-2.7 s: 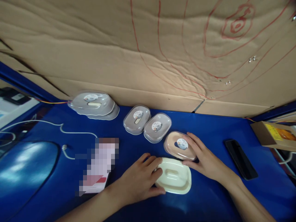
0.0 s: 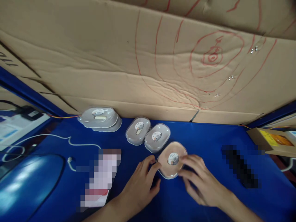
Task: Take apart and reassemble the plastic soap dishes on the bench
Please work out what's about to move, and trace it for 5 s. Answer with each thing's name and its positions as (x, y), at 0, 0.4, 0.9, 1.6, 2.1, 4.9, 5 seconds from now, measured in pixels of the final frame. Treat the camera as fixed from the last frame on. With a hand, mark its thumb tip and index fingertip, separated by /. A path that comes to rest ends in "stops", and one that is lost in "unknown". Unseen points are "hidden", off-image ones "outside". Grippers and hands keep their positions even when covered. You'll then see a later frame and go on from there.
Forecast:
peach soap dish top with clear lid: (172, 160) (177, 147) (180, 130) stops
clear soap dish lid with sticker: (157, 137) (157, 137) (159, 141) (160, 143) stops
grey slotted soap dish insert: (157, 139) (157, 138) (159, 142) (160, 145) stops
left hand: (153, 177)/(161, 166) (151, 168)/(159, 158) (155, 174)/(163, 166) (155, 170)/(164, 160) (155, 170)/(163, 160) (155, 169)/(163, 160) (154, 168)/(162, 156)
right hand: (187, 178)/(176, 173) (181, 173)/(174, 169) (185, 159)/(180, 150) unknown

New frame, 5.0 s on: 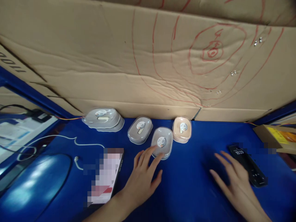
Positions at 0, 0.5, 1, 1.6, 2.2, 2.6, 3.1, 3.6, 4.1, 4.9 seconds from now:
clear soap dish lid with sticker: (162, 142) (158, 155) (168, 167) (170, 170) (170, 171) (173, 171) (176, 163) (177, 152) (181, 150) (175, 152)
grey slotted soap dish insert: (162, 144) (158, 157) (168, 169) (170, 172) (170, 173) (173, 174) (176, 167) (176, 155) (178, 160) (174, 181)
cream soap dish base: hidden hidden hidden hidden hidden (173, 188) (172, 184) (172, 184) (173, 195) (175, 217)
left hand: (156, 167)/(164, 155) (158, 169)/(154, 154) (159, 186)/(166, 165) (158, 186)/(167, 162) (158, 187)/(163, 157) (163, 193)/(159, 150) (165, 195)/(159, 151) (160, 212)/(172, 169) (168, 216)/(171, 182) outside/(175, 191)
right hand: (215, 172)/(217, 156) (181, 187)/(171, 183) (176, 182)/(172, 161) (176, 186)/(171, 161) (178, 190)/(172, 162) (180, 194)/(176, 161) (182, 182)/(181, 153) (182, 169)/(182, 146) (184, 163)/(185, 143) (186, 159)/(180, 151)

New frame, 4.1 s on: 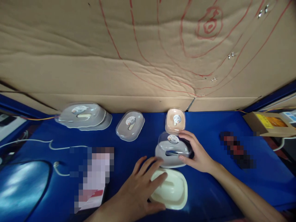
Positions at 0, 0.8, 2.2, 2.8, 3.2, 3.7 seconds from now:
clear soap dish lid with sticker: (175, 144) (169, 146) (165, 144) stops
grey slotted soap dish insert: (172, 154) (168, 175) (165, 173) (169, 175) (170, 187) (170, 193)
cream soap dish base: (168, 188) (172, 210) (174, 211) (174, 211) (173, 210) hidden
left hand: (164, 210)/(166, 176) outside/(170, 185) (164, 215)/(158, 212) outside/(184, 207) (168, 213)/(183, 211) (164, 212)/(178, 183)
right hand: (179, 157)/(179, 137) (180, 152)/(174, 145) (172, 194)/(168, 175) (179, 196)/(168, 174) (180, 215)/(166, 184) (179, 217)/(162, 192)

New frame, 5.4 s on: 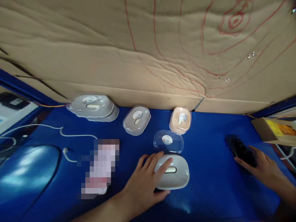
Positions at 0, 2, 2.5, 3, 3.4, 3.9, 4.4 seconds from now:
clear soap dish lid with sticker: (168, 141) (168, 141) (168, 141) (168, 141) (168, 141) (167, 141) (175, 144)
grey slotted soap dish insert: (171, 171) (184, 168) (184, 173) (184, 173) (181, 173) (170, 178) (171, 177)
smartphone with lit timer screen: (102, 168) (107, 166) (117, 164) (116, 155) (114, 158) (109, 166) (109, 166)
left hand: (164, 191)/(172, 161) (111, 168)/(96, 163) (128, 165)/(112, 154) (120, 157)/(106, 146) (120, 160)/(103, 147) (165, 202)/(170, 180) (155, 194)/(167, 171)
right hand: (240, 153)/(248, 147) (144, 185)/(142, 169) (190, 166)/(185, 157) (184, 186)/(175, 157) (189, 193)/(170, 165) (180, 169)/(170, 154) (181, 157)/(178, 143)

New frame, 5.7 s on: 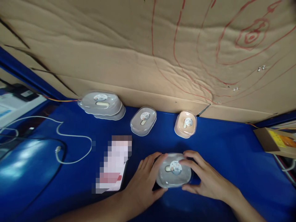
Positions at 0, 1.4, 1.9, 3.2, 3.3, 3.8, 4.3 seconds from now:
left hand: (163, 186)/(167, 156) (161, 177)/(162, 149) (130, 150)/(124, 133) (161, 179)/(167, 153) stops
right hand: (186, 185)/(179, 165) (184, 180)/(172, 168) (183, 179)/(172, 166) (181, 179)/(171, 166) (180, 179)/(171, 166) (179, 180)/(170, 165) (187, 138)/(185, 124)

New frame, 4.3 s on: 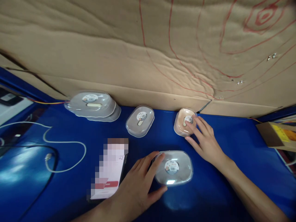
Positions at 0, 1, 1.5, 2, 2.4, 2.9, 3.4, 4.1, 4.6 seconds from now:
peach soap dish top with clear lid: (185, 122) (201, 129) (208, 130) stops
clear soap dish lid with sticker: (173, 167) (171, 124) (171, 124) (177, 120) stops
grey slotted soap dish insert: (173, 169) (171, 127) (171, 127) (177, 122) stops
clear soap dish lid with sticker: (140, 120) (143, 121) (144, 119) (148, 126) (170, 179) (188, 153) (175, 145) stops
grey slotted soap dish insert: (140, 122) (143, 123) (144, 121) (148, 129) (170, 182) (175, 180) (178, 185) (186, 177) (177, 169)
cream soap dish base: hidden hidden hidden hidden hidden hidden hidden (178, 201) (178, 215)
left hand: (160, 184)/(165, 155) (146, 136)/(144, 118) (146, 128)/(141, 108) (147, 139)/(147, 120) (153, 198)/(174, 165) (160, 202)/(168, 165) (161, 205)/(173, 170) (162, 212)/(174, 171) (159, 221)/(169, 217)
right hand: (187, 137)/(185, 123) (203, 144)/(197, 140) (186, 167)/(174, 159) (183, 150)/(179, 136) (181, 199)/(171, 165) (193, 169)/(190, 147) (184, 172)/(178, 150) (192, 198)/(181, 169) (183, 186)/(176, 170)

